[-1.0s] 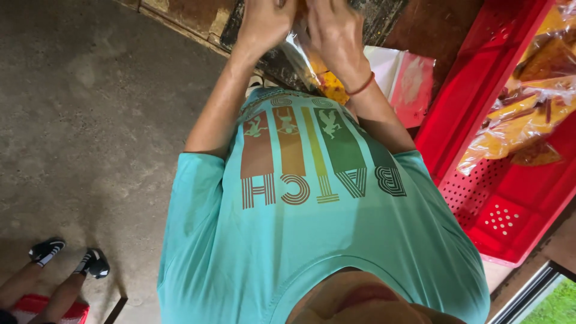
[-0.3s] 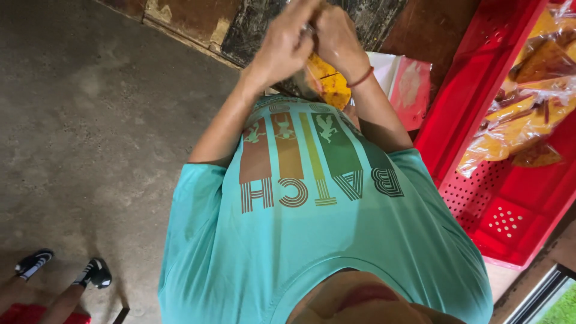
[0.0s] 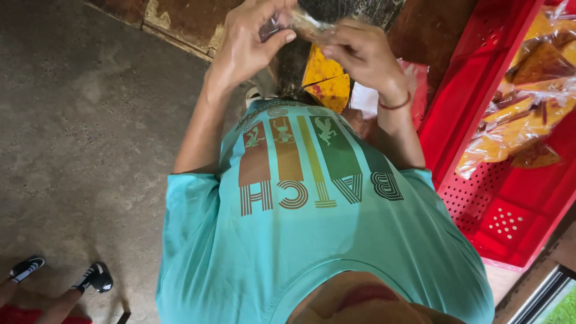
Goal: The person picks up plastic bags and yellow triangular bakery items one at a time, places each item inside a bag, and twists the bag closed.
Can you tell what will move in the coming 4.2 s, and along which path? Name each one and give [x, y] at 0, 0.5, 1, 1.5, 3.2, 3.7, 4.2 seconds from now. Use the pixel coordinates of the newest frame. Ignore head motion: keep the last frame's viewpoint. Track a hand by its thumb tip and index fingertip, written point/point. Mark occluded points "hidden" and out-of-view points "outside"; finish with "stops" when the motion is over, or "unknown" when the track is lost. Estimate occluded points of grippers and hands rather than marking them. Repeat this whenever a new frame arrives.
yellow triangular pastry in clear bag: [308, 27] [314, 20] [303, 74] [324, 77] hidden hidden hidden
clear plastic bag: hidden hidden hidden [275, 26] [308, 70] [306, 72] [330, 71]
left hand: [288, 34]/[288, 3] [298, 33]/[298, 27] [294, 34]/[299, 39] [317, 47]/[316, 37] [313, 53]/[315, 15] [315, 56]/[311, 20] [334, 39]/[334, 36]
right hand: [324, 51]/[328, 42] [348, 46]/[348, 37] [304, 66]/[300, 62] [327, 40]/[328, 41] unknown

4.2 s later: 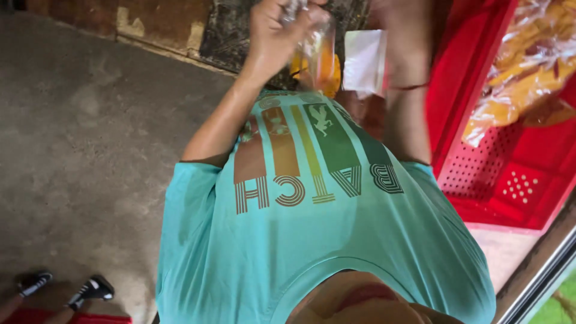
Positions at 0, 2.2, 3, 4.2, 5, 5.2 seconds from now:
clear plastic bag: [313, 45] hidden [289, 12] [294, 11] [295, 43] [303, 36]
yellow triangular pastry: hidden [301, 21] [290, 0] [287, 15] [297, 55] [304, 51]

